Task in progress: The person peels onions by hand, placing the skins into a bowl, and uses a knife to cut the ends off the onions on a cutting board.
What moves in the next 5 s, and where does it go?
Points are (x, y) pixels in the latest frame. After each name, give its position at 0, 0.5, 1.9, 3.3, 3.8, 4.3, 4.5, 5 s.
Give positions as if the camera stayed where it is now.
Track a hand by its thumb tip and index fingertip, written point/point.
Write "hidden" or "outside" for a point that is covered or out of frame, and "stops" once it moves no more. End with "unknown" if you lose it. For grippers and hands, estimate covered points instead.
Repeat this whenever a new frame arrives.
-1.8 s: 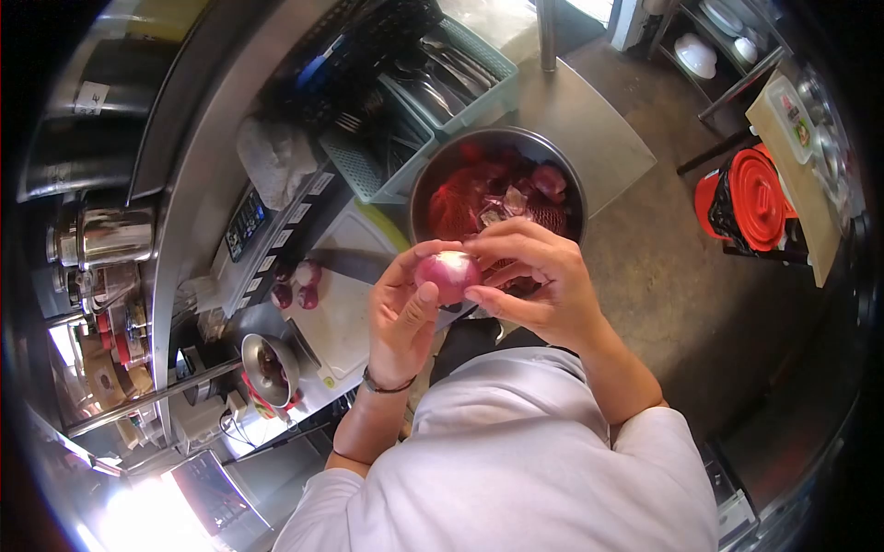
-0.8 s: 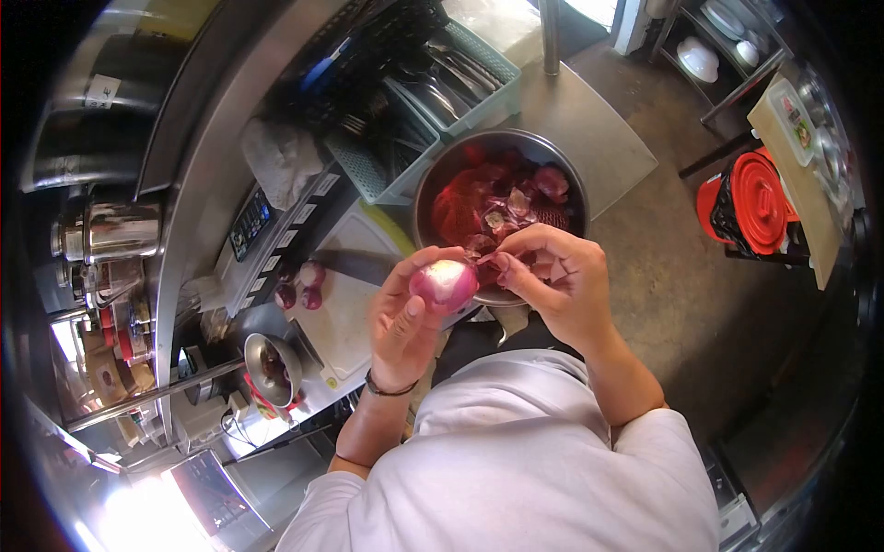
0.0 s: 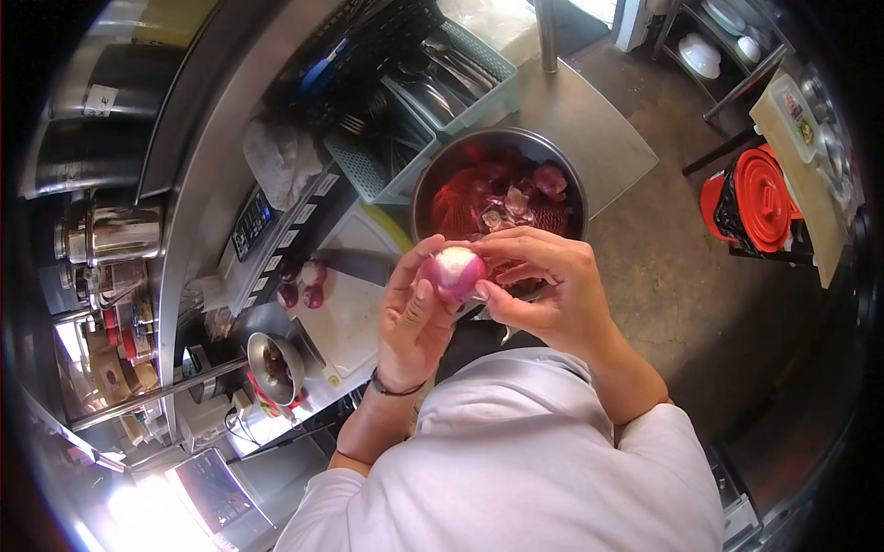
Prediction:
red onion: (453, 273) (455, 275) (442, 263) (459, 286) (467, 278) (473, 270) (470, 274) (461, 273)
left hand: (410, 282)/(431, 234) (418, 286)/(434, 236) (387, 262)/(436, 240) (485, 342)/(448, 275) (491, 344)/(435, 225) (497, 308)/(452, 238) (491, 311)/(463, 244) (479, 310)/(452, 235)
right hand: (482, 289)/(477, 245) (486, 286)/(481, 248) (460, 298)/(468, 244) (493, 298)/(489, 254) (489, 306)/(481, 251) (505, 280)/(506, 231) (507, 288)/(501, 250) (496, 284)/(496, 253)

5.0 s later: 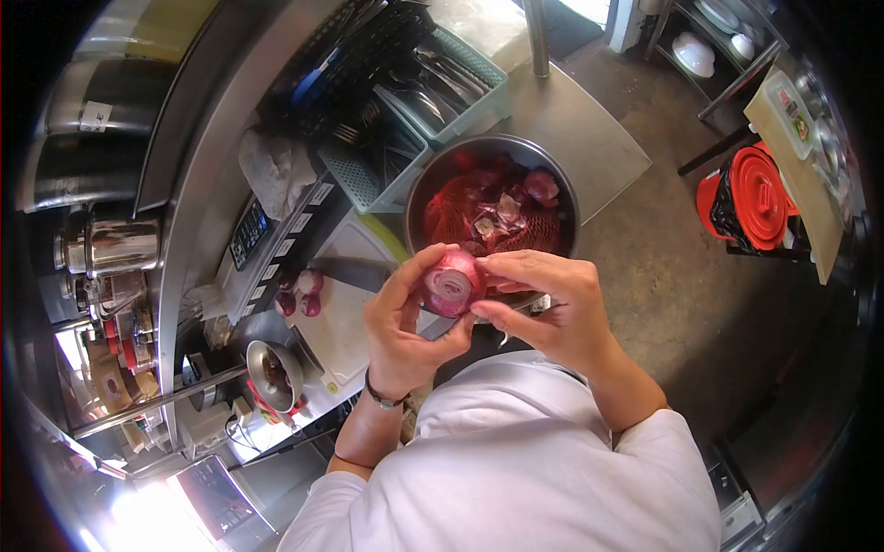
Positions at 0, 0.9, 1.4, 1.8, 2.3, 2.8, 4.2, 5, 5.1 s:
red onion: (452, 283) (453, 286) (452, 292) (441, 286) (441, 292) (435, 292) (438, 265) (443, 253) (442, 252)
left hand: (471, 318)/(442, 245) (470, 317)/(449, 257) (458, 324)/(444, 245) (435, 323)/(427, 246) (439, 323)/(441, 244) (420, 334)/(414, 240) (439, 304)/(411, 231) (452, 285)/(416, 224) (450, 285)/(413, 221)
right hand: (486, 294)/(486, 263) (483, 296)/(493, 275) (494, 283)/(493, 271) (482, 298)/(486, 277) (491, 268)/(498, 265) (493, 270)/(490, 250) (486, 257)/(482, 229) (477, 268)/(474, 242) (480, 265)/(474, 240)

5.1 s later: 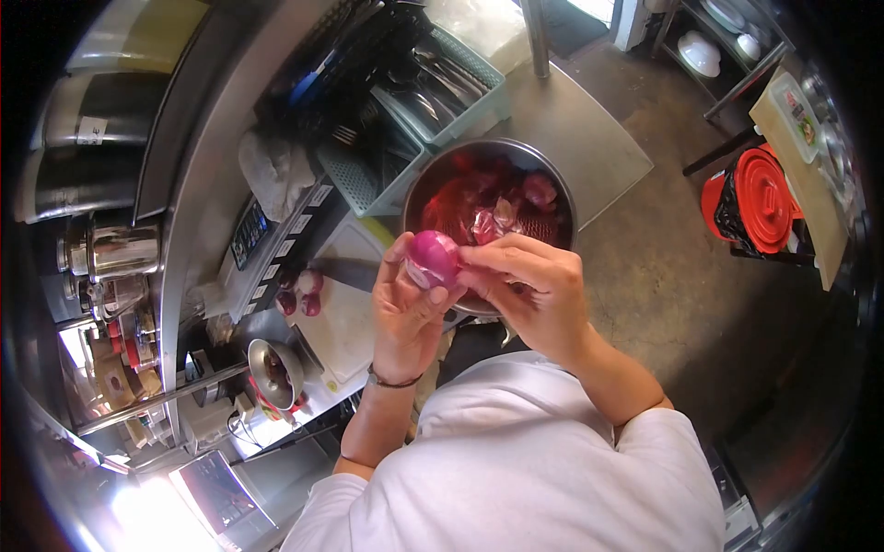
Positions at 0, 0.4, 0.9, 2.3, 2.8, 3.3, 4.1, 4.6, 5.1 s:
red onion: (434, 259) (440, 267) (430, 270) (430, 277) (374, 273) (345, 342) stops
left hand: (441, 293)/(406, 228) (429, 292)/(421, 231) (381, 278)/(438, 238) (424, 309)/(410, 234) (359, 303)/(359, 247) (358, 345)/(332, 333) (357, 345)/(333, 336) (322, 375)/(286, 382) unknown
right hand: (471, 274)/(465, 250) (488, 225)/(491, 212) (499, 233)/(480, 210) (471, 246)/(479, 231) (496, 218)/(490, 207) (481, 219)/(454, 212) (566, 294)/(566, 291) (498, 300)/(498, 297) unknown

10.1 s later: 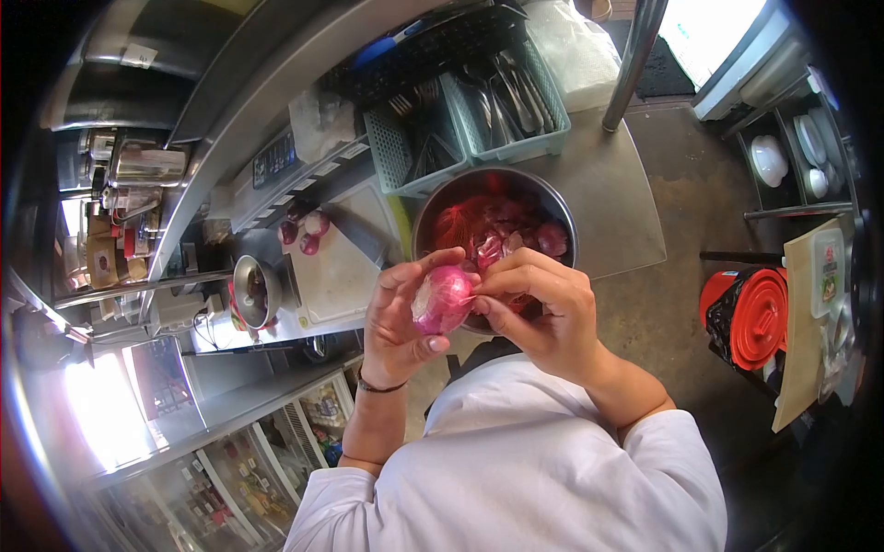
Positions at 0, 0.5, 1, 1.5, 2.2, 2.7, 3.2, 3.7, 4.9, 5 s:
red onion: (445, 299) (447, 294) (424, 290) (442, 297) (450, 304) (461, 312) (454, 310) (439, 325) (438, 299) (439, 300)
left hand: (443, 353)/(424, 267) (465, 346)/(424, 246) (378, 316)/(426, 239) (436, 355)/(427, 254) (460, 354)/(438, 271) (466, 358)/(444, 278) (432, 351)/(428, 250) (390, 321)/(456, 285) (460, 327)/(431, 243) (466, 330)/(436, 243)
right hand: (480, 303)/(481, 286) (494, 302)/(494, 293) (507, 275)/(506, 256) (476, 316)/(475, 289) (485, 315)/(491, 302) (506, 316)/(518, 304) (490, 321)/(489, 297) (502, 286)/(497, 272) (474, 310)/(468, 271) (474, 310)/(468, 273)

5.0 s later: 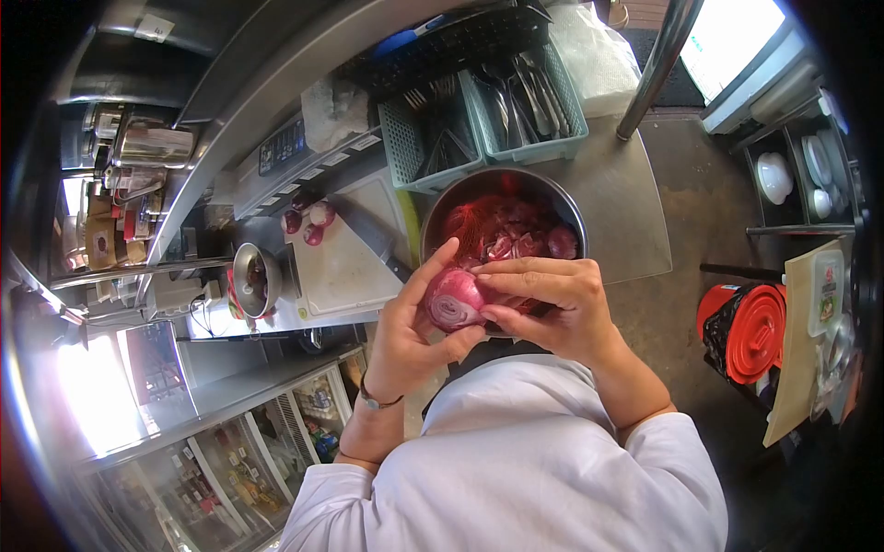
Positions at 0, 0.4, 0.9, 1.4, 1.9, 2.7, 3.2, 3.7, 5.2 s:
red onion: (453, 299) (453, 300) (452, 297) (458, 300) (457, 300) (436, 315) (448, 320) (440, 296) (468, 321)
left hand: (478, 331)/(451, 241) (478, 332)/(457, 250) (479, 335)/(449, 240) (486, 340)/(455, 240) (488, 345)/(447, 242) (438, 367)/(419, 267) (439, 358)/(439, 261) (465, 330)/(439, 249) (491, 362)/(469, 263)
right hand: (488, 311)/(485, 274) (489, 307)/(482, 277) (490, 308)/(482, 275) (496, 305)/(488, 275) (498, 304)/(499, 289) (493, 322)/(492, 295) (492, 292)/(500, 282) (505, 287)/(500, 264) (508, 289)/(518, 272)

